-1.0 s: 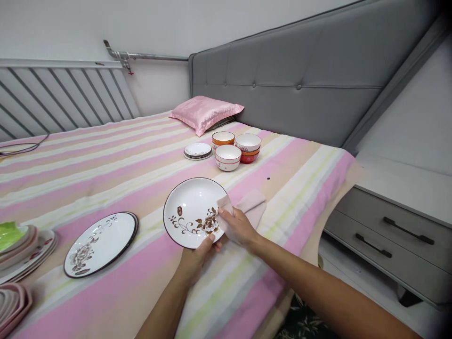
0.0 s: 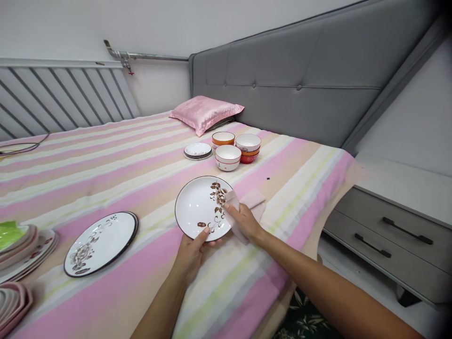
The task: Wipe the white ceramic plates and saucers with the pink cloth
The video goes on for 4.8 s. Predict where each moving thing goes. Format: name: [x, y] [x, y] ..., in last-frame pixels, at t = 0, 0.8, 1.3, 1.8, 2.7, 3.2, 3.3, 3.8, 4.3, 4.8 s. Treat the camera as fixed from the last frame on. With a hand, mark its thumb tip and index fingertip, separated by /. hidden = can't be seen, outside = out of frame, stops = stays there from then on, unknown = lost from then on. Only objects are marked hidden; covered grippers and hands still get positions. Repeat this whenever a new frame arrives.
white plate with brown flowers: [206, 208] [219, 229] [202, 212] [199, 212] [218, 223] [224, 228] [224, 228] [212, 218] [211, 217] [225, 229]
left hand: [212, 229]/[211, 220] [211, 249]/[212, 223] [208, 230]/[200, 213] [206, 228]/[197, 211] [221, 242]/[214, 221] [225, 247]/[217, 220] [226, 246]/[216, 218] [220, 235]/[212, 215] [218, 233]/[207, 213] [229, 250]/[219, 218]
right hand: [228, 204]/[222, 209] [232, 203]/[228, 209] [224, 210]/[218, 222] unknown

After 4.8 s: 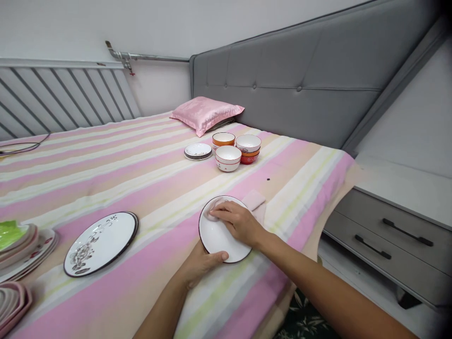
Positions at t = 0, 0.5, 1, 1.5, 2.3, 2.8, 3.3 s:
white plate with brown flowers: [226, 230] [214, 219] [217, 221] [227, 233] [228, 231] [210, 216] [196, 211]
pink cloth: [251, 206] [249, 209] [245, 200] [253, 209] [247, 202] [249, 214] [248, 218]
left hand: [229, 250]/[220, 219] [222, 237]/[216, 215] [224, 243]/[215, 218] [232, 257]/[222, 218] [231, 258]/[225, 221] [219, 237]/[207, 216] [214, 229]/[201, 212]
right hand: [224, 216]/[210, 215] [226, 237]/[216, 241] [237, 208]/[225, 204] [222, 223]/[206, 225] [239, 201]/[229, 195] [237, 203]/[230, 205] [222, 216]/[226, 224]

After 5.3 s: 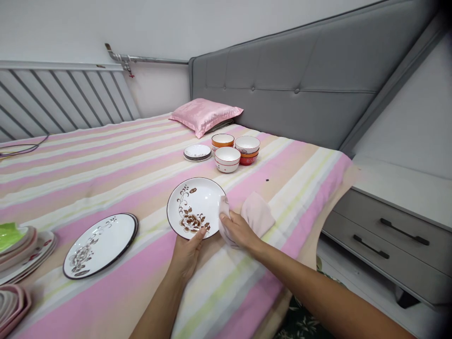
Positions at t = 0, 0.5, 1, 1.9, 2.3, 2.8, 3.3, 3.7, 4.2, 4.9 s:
white plate with brown flowers: [198, 208] [210, 219] [207, 216] [198, 211] [214, 219] [219, 227] [217, 221] [206, 215] [210, 217] [223, 229]
pink cloth: [249, 218] [249, 219] [250, 218] [255, 202] [242, 202] [252, 209] [250, 216] [250, 213] [253, 210] [254, 215]
left hand: [205, 227]/[194, 209] [208, 238]/[208, 219] [215, 242]/[208, 215] [208, 232]/[199, 212] [221, 244]/[214, 221] [226, 250]/[223, 223] [225, 246]/[221, 224] [217, 236]/[210, 212] [219, 242]/[211, 215] [230, 256]/[228, 232]
right hand: [222, 213]/[217, 218] [236, 203]/[236, 210] [233, 204]/[230, 210] [259, 185]/[256, 176] [241, 199]/[231, 191] [226, 209]/[217, 200] [209, 237]/[201, 236] [221, 234]/[217, 235] [230, 210]/[224, 208] [213, 230]/[204, 227]

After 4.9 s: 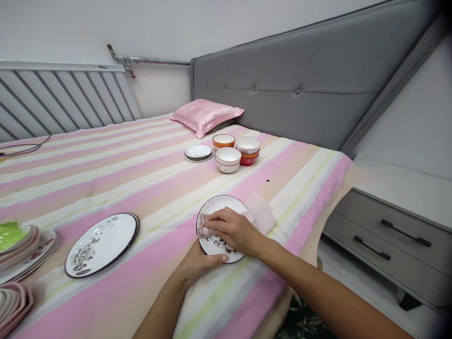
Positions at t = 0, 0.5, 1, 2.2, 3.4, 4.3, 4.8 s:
white plate with brown flowers: [223, 229] [210, 217] [212, 219] [223, 227] [219, 225] [215, 222] [201, 213]
left hand: [230, 256]/[229, 232] [220, 242]/[215, 215] [221, 246]/[213, 216] [228, 254]/[220, 220] [225, 249]/[218, 219] [223, 243]/[215, 217] [210, 229]/[206, 215]
right hand: [214, 230]/[204, 227] [216, 236]/[208, 238] [232, 210]/[222, 207] [229, 208]/[218, 204] [211, 228]/[200, 229] [234, 210]/[221, 201] [227, 217]/[216, 214]

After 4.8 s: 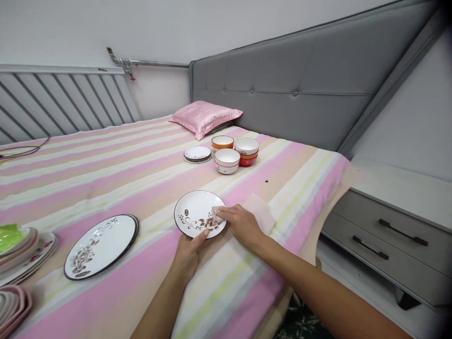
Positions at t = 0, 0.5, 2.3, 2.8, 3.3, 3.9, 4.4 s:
white plate with brown flowers: [201, 214] [183, 216] hidden hidden hidden [201, 151] [201, 151]
pink cloth: [255, 213] [252, 224] [253, 216] [251, 212] [253, 216] [253, 221] [252, 221]
left hand: [209, 230]/[206, 215] [194, 224]/[188, 215] unknown
right hand: [226, 217]/[215, 215] [248, 206]/[236, 201] [250, 202]/[242, 197] [250, 201]/[241, 197] [250, 202]/[242, 198] [252, 207]/[244, 203] [252, 209]/[244, 205]

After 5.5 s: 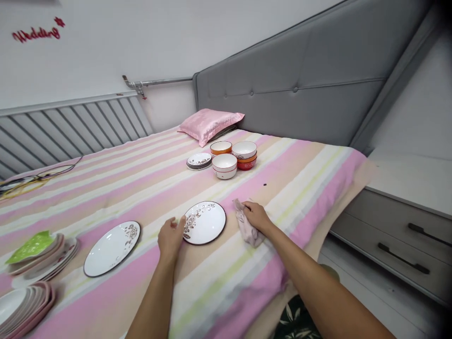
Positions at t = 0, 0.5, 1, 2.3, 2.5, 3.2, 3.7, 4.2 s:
pink cloth: [246, 225] [247, 226] [273, 181] [261, 204] [260, 205] [247, 213] [258, 208] [259, 209]
white dark-rimmed floral plate: [203, 222] [211, 221] [215, 222] [223, 219] [225, 221] [228, 219] [226, 222] [224, 222]
left hand: [186, 215]/[180, 216] [200, 227]/[201, 226] [204, 232]/[205, 224] [213, 232]/[216, 221] [216, 236]/[219, 223] [217, 238]/[220, 231] [216, 238]/[219, 226] [213, 236]/[215, 223]
right hand: [246, 209]/[238, 207] [246, 208]/[239, 203] [290, 147]/[290, 145] [235, 207]/[230, 200] [234, 203]/[230, 195] [213, 221]/[199, 214] [241, 202]/[234, 192] [242, 204]/[234, 195]

